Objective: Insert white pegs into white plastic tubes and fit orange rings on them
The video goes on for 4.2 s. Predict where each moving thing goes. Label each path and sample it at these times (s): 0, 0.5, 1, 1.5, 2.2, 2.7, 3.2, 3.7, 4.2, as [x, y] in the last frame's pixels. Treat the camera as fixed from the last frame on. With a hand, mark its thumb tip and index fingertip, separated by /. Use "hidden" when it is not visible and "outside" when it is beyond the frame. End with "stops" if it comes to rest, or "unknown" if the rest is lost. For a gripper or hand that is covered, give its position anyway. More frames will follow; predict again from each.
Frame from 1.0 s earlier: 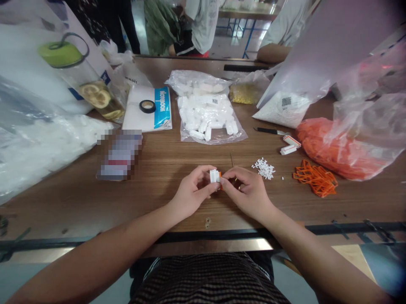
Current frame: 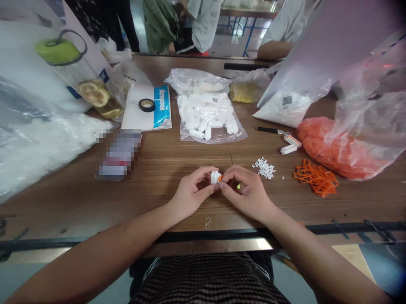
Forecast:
orange ring: [220, 178] [222, 177] [223, 182] [220, 183] [223, 185] [221, 177] [219, 179] [215, 177] [212, 173]
left hand: [220, 186]/[218, 173] [220, 187]/[219, 172] [220, 186]/[219, 173] [217, 186]/[218, 172] [220, 189]/[220, 174] [219, 187]/[219, 172] [219, 188]/[218, 175] [214, 180]/[214, 171] [211, 176]/[210, 165]
right hand: [222, 184]/[224, 188] [222, 181]/[224, 183] [222, 181]/[225, 186] [223, 180]/[224, 182] [224, 183]/[225, 185] [222, 182]/[224, 180] [219, 183]/[222, 180] [222, 184]/[218, 178] [220, 183]/[219, 182]

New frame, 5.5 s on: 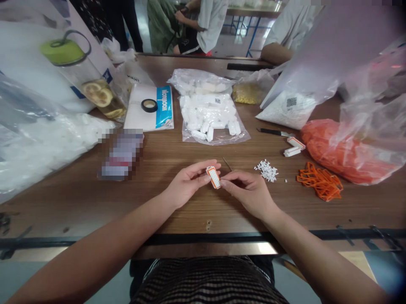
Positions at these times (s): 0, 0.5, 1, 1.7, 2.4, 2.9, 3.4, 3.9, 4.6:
white plastic tube: [214, 177] [215, 182] [216, 187] [215, 189] [216, 187] [215, 180] [214, 177] [214, 177] [217, 182]
orange ring: [214, 177] [215, 181] [217, 182] [217, 183] [218, 184] [214, 179] [214, 176] [214, 176] [217, 179]
left hand: [212, 178]/[215, 163] [215, 182]/[222, 170] [212, 183]/[226, 174] [213, 184]/[227, 176] [214, 177]/[222, 174] [213, 174]/[220, 167] [214, 182]/[218, 164] [216, 185]/[217, 164] [215, 182]/[224, 171]
right hand: [222, 183]/[220, 183] [222, 183]/[219, 183] [222, 184]/[219, 186] [222, 186]/[219, 191] [218, 188]/[218, 184] [219, 185]/[219, 187] [218, 185]/[217, 182] [220, 185]/[216, 179] [221, 184]/[225, 191]

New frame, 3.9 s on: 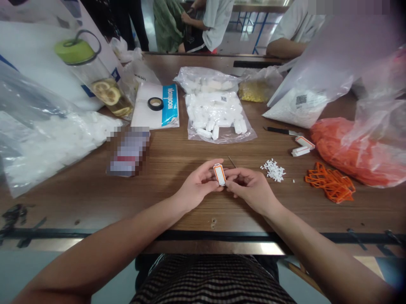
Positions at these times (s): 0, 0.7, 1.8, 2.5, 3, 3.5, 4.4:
white plastic tube: [219, 175] [222, 180] hidden [306, 135] stops
white plastic tube: hidden hidden hidden [227, 149] [218, 175] [216, 175] [224, 181]
handful of white plastic tubes: hidden hidden hidden hidden hidden [211, 133] [234, 154]
left hand: [222, 184]/[223, 162] [221, 181]/[230, 170] [226, 185]/[229, 172] [212, 173]/[211, 154] [212, 178]/[219, 174] [211, 178]/[216, 174] [219, 181]/[222, 180]
right hand: [226, 184]/[222, 178] [227, 182]/[231, 190] [269, 133]/[266, 135] [233, 157]/[231, 142] [224, 140]/[213, 139] [210, 141]/[206, 130] [232, 189]/[225, 182]

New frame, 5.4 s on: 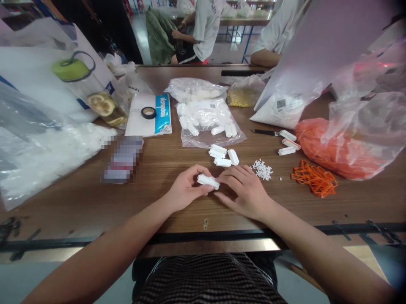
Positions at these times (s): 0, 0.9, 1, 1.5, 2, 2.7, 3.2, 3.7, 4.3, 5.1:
white plastic tube: [208, 182] [213, 187] [213, 187] [214, 188] [216, 190] [215, 190] [216, 190] [212, 190] [211, 191] [218, 190]
left hand: [214, 187]/[210, 179] [213, 192]/[215, 185] [212, 191]/[215, 186] [213, 193]/[216, 186] [214, 195]/[216, 189] [210, 198]/[211, 187] [209, 195]/[209, 192] stops
right hand: [219, 189]/[217, 182] [274, 159]/[274, 161] [276, 163]/[276, 166] [277, 168]/[275, 171] [274, 168]/[274, 172] [274, 167]/[274, 170] [226, 182]/[227, 186] [214, 187]/[214, 190] [217, 191]/[211, 190] [244, 168]/[242, 173]

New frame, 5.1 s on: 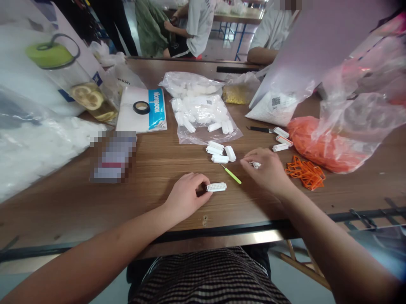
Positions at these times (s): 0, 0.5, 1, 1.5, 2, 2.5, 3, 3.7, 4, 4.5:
white plastic tube: [216, 187] [217, 187] [212, 187] [210, 189] [211, 187] [212, 187] [214, 186] [215, 185] [212, 186] [208, 186]
left hand: [209, 192]/[208, 189] [209, 192]/[209, 188] [209, 192]/[207, 189] [209, 192]/[208, 188] [210, 191]/[208, 189] [209, 192]/[209, 188] [208, 191]/[210, 187] [210, 183]/[212, 190] [211, 194]/[209, 181] [210, 190]/[207, 185]
right hand: [242, 164]/[240, 169] [251, 163]/[250, 169] [218, 185]/[218, 189] [215, 189]/[211, 191] [215, 187]/[215, 190] [214, 189]/[215, 193] [224, 185]/[226, 188] [218, 186]/[216, 189] [218, 184]/[217, 188] [212, 184]/[214, 189]

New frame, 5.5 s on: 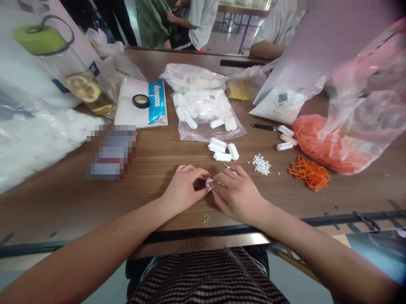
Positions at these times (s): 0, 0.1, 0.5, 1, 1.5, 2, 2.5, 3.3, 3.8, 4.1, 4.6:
right hand: [216, 188]/[213, 189] [233, 173]/[229, 174] [253, 162]/[252, 167] [251, 161]/[253, 168] [235, 171]/[234, 176] [215, 182]/[215, 187] [216, 189]/[215, 192] [261, 154]/[260, 156] [221, 182]/[221, 186] [215, 184]/[216, 187] [214, 189]/[214, 190]

